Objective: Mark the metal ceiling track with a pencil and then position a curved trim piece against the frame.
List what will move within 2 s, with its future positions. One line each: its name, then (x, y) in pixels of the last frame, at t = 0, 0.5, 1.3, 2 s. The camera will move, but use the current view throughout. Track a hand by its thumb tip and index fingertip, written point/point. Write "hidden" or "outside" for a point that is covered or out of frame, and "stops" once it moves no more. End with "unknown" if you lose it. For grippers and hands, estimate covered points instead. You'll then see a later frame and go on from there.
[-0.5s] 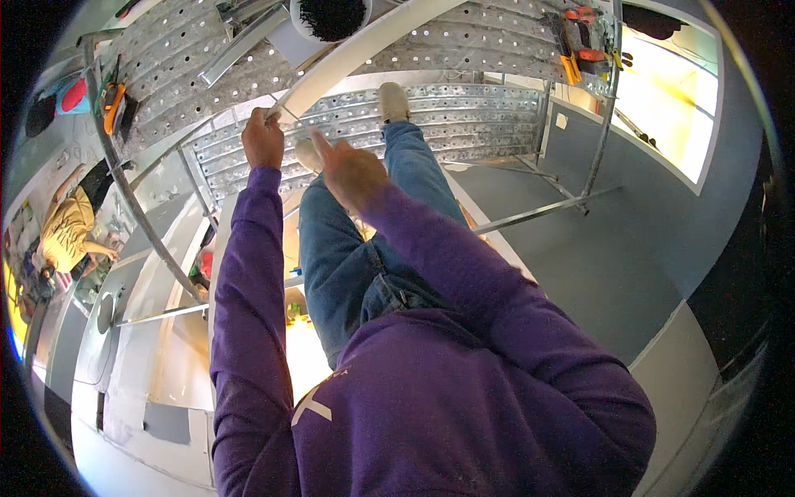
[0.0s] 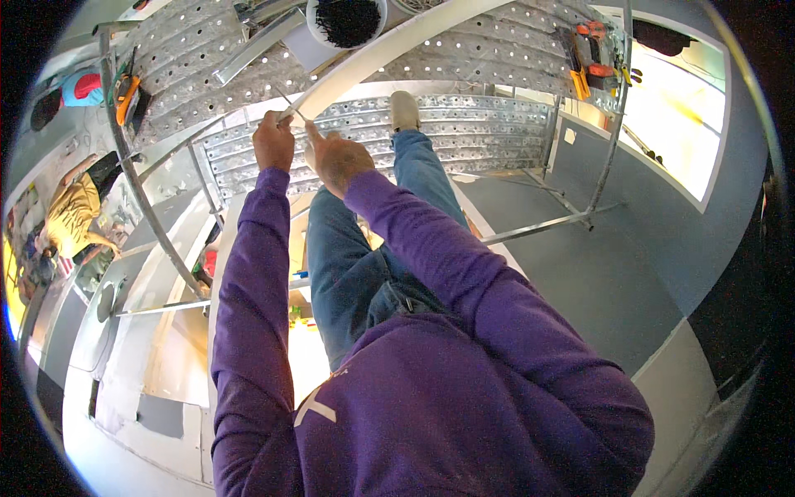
long cream-white trim strip: (395, 42) (391, 45) (379, 44) (381, 48)
thin-bladed hand saw: (298, 112) (300, 131) (278, 132) (282, 135)
left hand: (287, 113)/(281, 115) (277, 119)/(278, 116) (270, 122)/(273, 125) (274, 125)/(268, 124)
right hand: (326, 155)/(317, 126) (336, 179)/(322, 141) (310, 178)/(301, 144) (312, 185)/(304, 146)

